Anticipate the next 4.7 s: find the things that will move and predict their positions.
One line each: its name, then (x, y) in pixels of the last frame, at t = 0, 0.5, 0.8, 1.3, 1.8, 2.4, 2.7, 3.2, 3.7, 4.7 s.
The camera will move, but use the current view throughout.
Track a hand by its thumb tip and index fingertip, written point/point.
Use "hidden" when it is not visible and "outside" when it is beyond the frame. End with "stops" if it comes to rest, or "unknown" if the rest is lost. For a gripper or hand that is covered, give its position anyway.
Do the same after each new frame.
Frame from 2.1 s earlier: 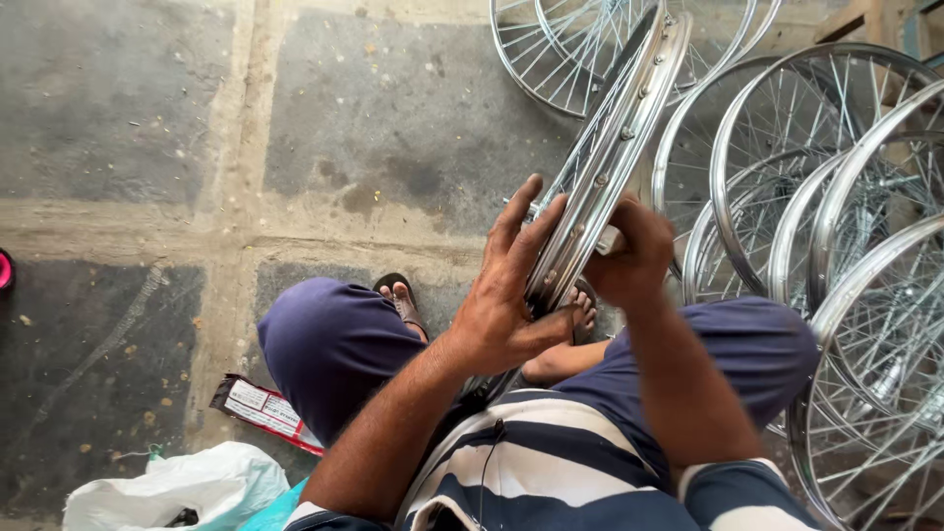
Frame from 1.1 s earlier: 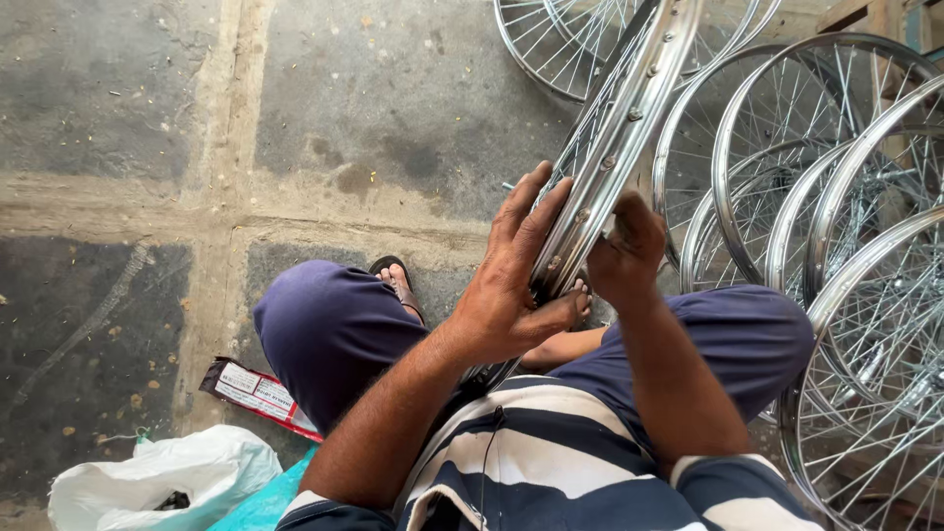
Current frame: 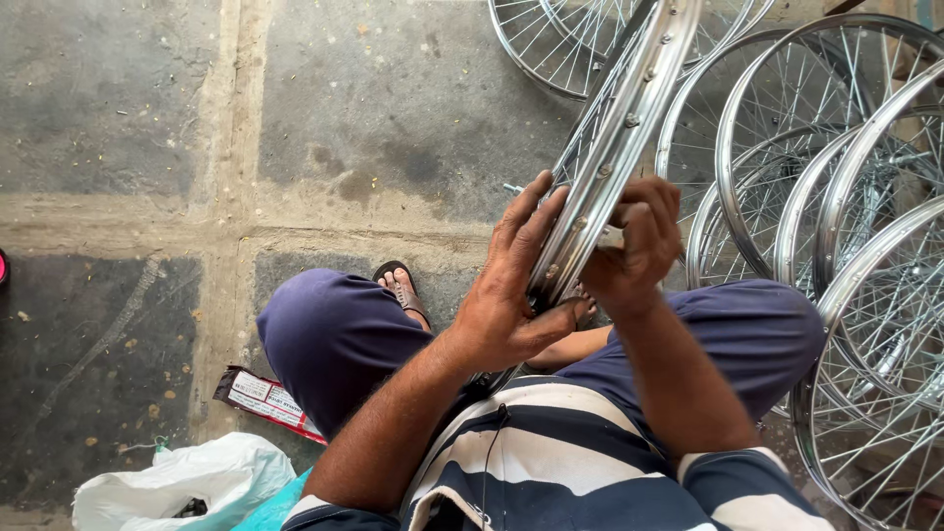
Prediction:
chrome spoked bicycle wheel: (594, 186) (606, 185) (625, 172) (612, 177) (620, 190) (618, 159) (597, 153) (609, 156) (611, 161) (588, 167)
small metal spoke key: (611, 236) (627, 220) (637, 210) (653, 193) (635, 227) (620, 210) (613, 203) (608, 211) (611, 224) hidden
left hand: (588, 309)/(560, 193) (562, 317)/(562, 212) (564, 327)/(567, 224) (561, 197)/(589, 175) (554, 188)/(577, 160) (614, 288)/(577, 225) (582, 296)/(545, 235) (578, 305)/(544, 235) (609, 322)/(574, 232) (545, 317)/(512, 261)
right hand: (568, 212)/(603, 205) (611, 228)/(620, 208) (613, 219)/(605, 184) (604, 230)/(616, 189) (608, 221)/(617, 203) (601, 222)/(615, 204) (584, 213)/(595, 193) (590, 222)/(597, 174) (581, 228)/(597, 206) (598, 190)/(591, 165)

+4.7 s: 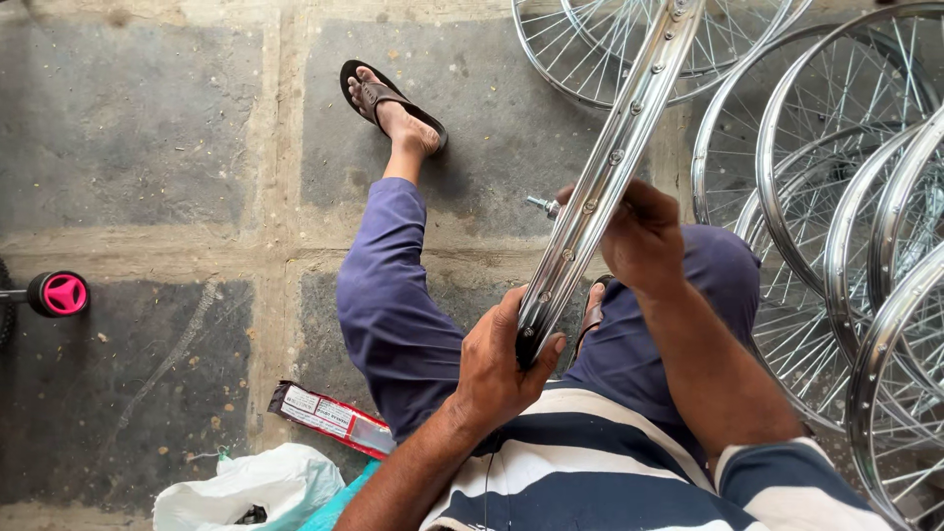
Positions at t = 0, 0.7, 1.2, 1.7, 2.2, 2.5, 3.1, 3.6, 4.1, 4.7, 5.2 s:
chrome spoked bicycle wheel: (597, 192) (592, 193) (601, 201) (571, 182) (554, 186) (553, 202) (567, 192) (583, 188) (572, 187) (585, 176) (585, 165)
small metal spoke key: hidden hidden hidden (675, 154) (605, 198) (567, 223) hidden hidden hidden hidden hidden
left hand: (561, 337)/(527, 285) (561, 338)/(526, 286) (577, 331)/(535, 262) (535, 302)/(498, 240) (550, 282)/(505, 205) (551, 288)/(496, 218) (562, 293)/(525, 219) stops
right hand: (609, 212)/(601, 189) (592, 236)/(594, 213) (609, 212)/(615, 194) (660, 174)/(677, 162) (553, 200)/(539, 183) (526, 229)/(538, 210) (580, 223)/(550, 195) (553, 248)/(535, 216) (534, 215)/(533, 200) (574, 225)/(564, 191) (587, 214)/(580, 198)

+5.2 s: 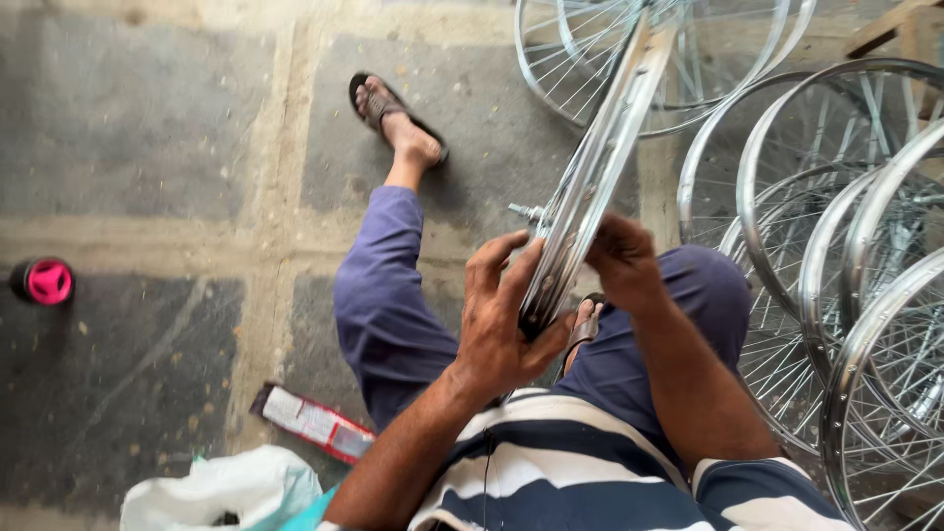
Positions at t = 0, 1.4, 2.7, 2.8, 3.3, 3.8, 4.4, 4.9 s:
chrome spoked bicycle wheel: (583, 199) (555, 224) (560, 211) (543, 218) (542, 228) (574, 216) (550, 236) (566, 220)
small metal spoke key: hidden hidden hidden hidden (568, 189) hidden hidden (591, 248)
left hand: (565, 318)/(535, 244) (413, 276)/(463, 284) (478, 368)/(387, 269) (561, 351)/(490, 244) (537, 304)/(505, 202) (584, 302)/(552, 194) (510, 243)/(536, 222) (524, 246)/(550, 224)
right hand: (580, 247)/(574, 231) (561, 248)/(541, 224) (577, 207)/(559, 198) (557, 206)/(542, 200) (576, 210)/(577, 194) (578, 235)/(584, 196) (539, 253)/(561, 215) (536, 240)/(563, 213)

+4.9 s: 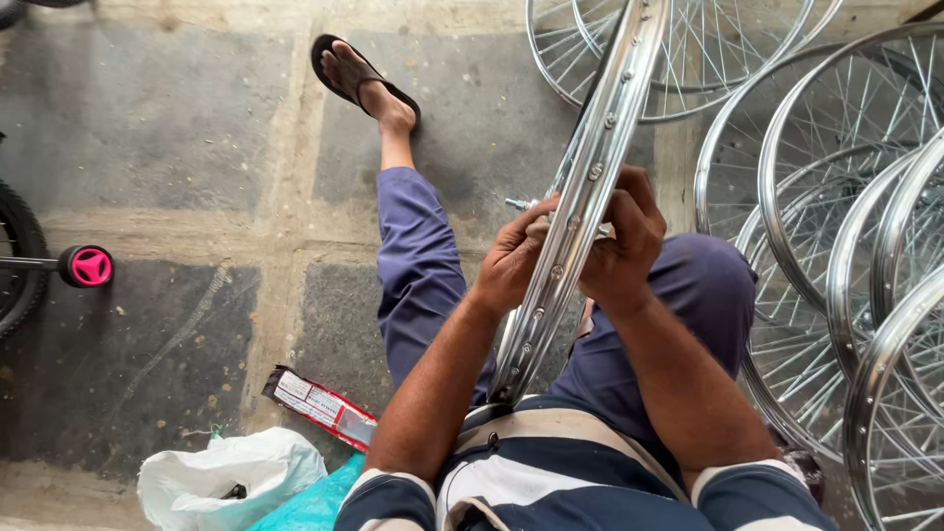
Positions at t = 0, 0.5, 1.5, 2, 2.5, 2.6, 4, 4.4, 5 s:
chrome spoked bicycle wheel: (580, 204) (582, 223) (566, 201) (548, 211) (553, 208) (556, 224) (561, 203) (562, 198) (569, 191)
small metal spoke key: (602, 232) (601, 218) (598, 192) (574, 217) hidden hidden (591, 214) stops
left hand: (539, 230)/(567, 208) (553, 227)/(580, 212) (553, 307)/(535, 200) (546, 310)/(503, 198) (551, 307)/(518, 202) (548, 306)/(517, 203) (556, 304)/(526, 197) (557, 301)/(526, 197) (565, 304)/(536, 194)
right hand: (545, 222)/(574, 195) (550, 249)/(566, 207) (589, 218)/(603, 193) (549, 221)/(560, 195) (567, 224)/(562, 189) (575, 227)/(552, 197) (559, 212)/(567, 194) (585, 205)/(565, 178) (595, 192)/(572, 171)

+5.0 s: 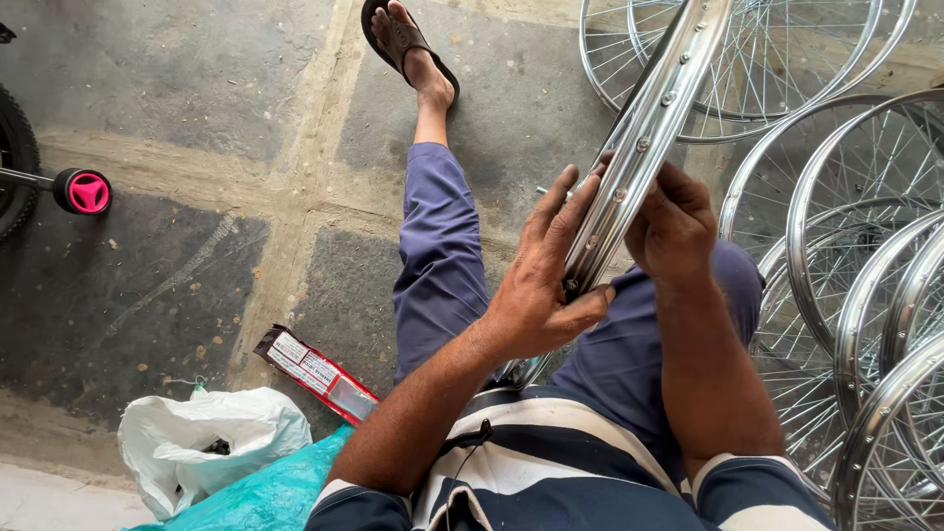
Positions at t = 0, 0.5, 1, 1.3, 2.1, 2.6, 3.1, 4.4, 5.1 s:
chrome spoked bicycle wheel: (619, 184) (623, 188) (621, 188) (624, 193) (620, 194) (625, 192) (623, 192) (613, 191) (603, 198)
left hand: (601, 301)/(588, 183) (598, 304)/(590, 188) (602, 304)/(588, 188) (604, 306)/(593, 191) (606, 309)/(588, 194) (605, 306)/(590, 194) (606, 307)/(589, 196) (599, 293)/(571, 166) (588, 182)/(611, 204)
right hand: (644, 189)/(624, 164) (611, 201)/(636, 195) (633, 222)/(620, 175) (614, 204)/(638, 202) (633, 206)/(626, 169) (612, 205)/(633, 201) (614, 227)/(614, 187) (609, 200)/(618, 171) (595, 229)/(608, 168)

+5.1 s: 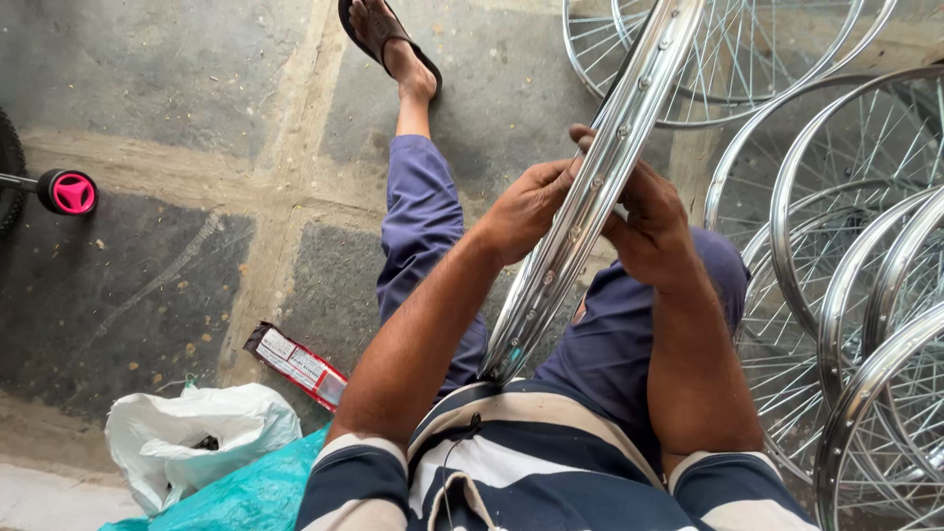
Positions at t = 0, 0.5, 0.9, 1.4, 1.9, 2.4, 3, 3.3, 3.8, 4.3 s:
left hand: (577, 165)/(602, 188) (562, 186)/(593, 184) (557, 194)/(587, 178) (541, 203)/(562, 176) (562, 292)/(547, 177) (572, 295)/(535, 173) (573, 303)/(541, 180) (573, 297)/(540, 175) (579, 297)/(550, 181) (579, 298)/(539, 179)
right hand: (583, 214)/(594, 151) (583, 207)/(595, 154) (581, 181)/(603, 169) (572, 210)/(583, 167) (597, 207)/(614, 169) (603, 201)/(597, 146) (630, 192)/(625, 167) (632, 190)/(598, 158) (597, 193)/(584, 167) (637, 191)/(603, 162)

